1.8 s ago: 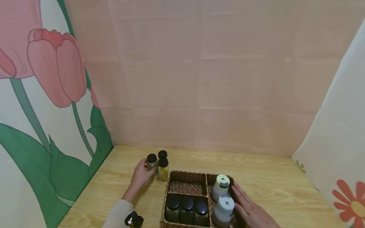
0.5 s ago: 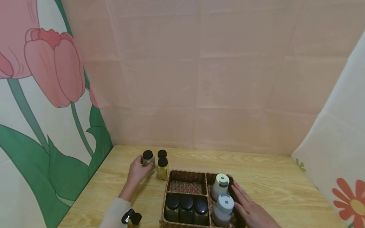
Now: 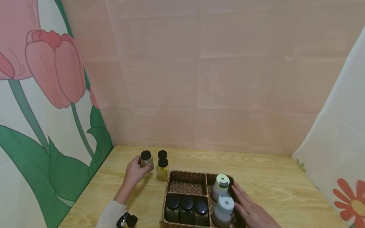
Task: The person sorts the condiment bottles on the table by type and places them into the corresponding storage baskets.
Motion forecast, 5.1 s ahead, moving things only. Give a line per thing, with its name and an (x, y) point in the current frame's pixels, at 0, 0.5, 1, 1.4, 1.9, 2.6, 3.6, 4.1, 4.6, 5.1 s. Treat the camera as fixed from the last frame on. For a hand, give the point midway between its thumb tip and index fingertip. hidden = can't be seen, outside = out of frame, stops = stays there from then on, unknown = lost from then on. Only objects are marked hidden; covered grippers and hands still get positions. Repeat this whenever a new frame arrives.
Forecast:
black-capped jar of gray-beige spice: (147, 161) (147, 159) (150, 159) (156, 160) (167, 163) (177, 168) (187, 174) (190, 175) (192, 177) (195, 179)
left hand: (156, 161) (158, 159) (160, 158) (167, 159) (177, 162) (188, 167) (199, 175) (200, 176) (203, 177) (206, 181)

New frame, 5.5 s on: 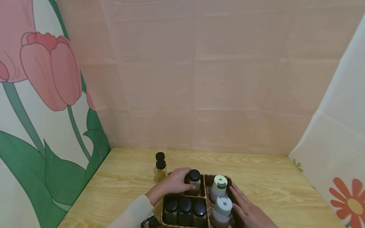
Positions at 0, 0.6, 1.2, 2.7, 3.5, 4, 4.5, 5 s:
left hand: (205, 183) (207, 184) (209, 186) (202, 175) (175, 164) (169, 164) stops

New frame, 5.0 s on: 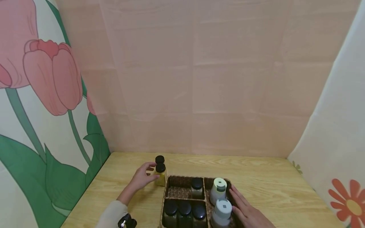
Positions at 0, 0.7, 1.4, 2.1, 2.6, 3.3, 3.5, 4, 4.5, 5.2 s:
black-capped jar of yellow spice: (161, 175) (160, 175) (161, 175) (161, 176) (161, 175) (159, 171) (158, 170) (161, 167) (163, 166) (170, 168)
left hand: (168, 169) (169, 173) (171, 174) (172, 176) (172, 174) (170, 169) (169, 167) (172, 165) (175, 165) (181, 167)

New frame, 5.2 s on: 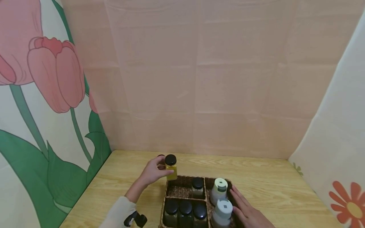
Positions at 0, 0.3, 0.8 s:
black-capped jar of yellow spice: (171, 167) (174, 170) (178, 173)
left hand: (182, 167) (185, 169) (189, 173)

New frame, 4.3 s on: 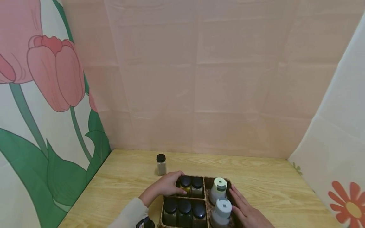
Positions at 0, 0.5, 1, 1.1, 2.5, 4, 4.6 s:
left hand: (197, 186) (197, 186) (197, 186) (197, 184) (174, 160) stops

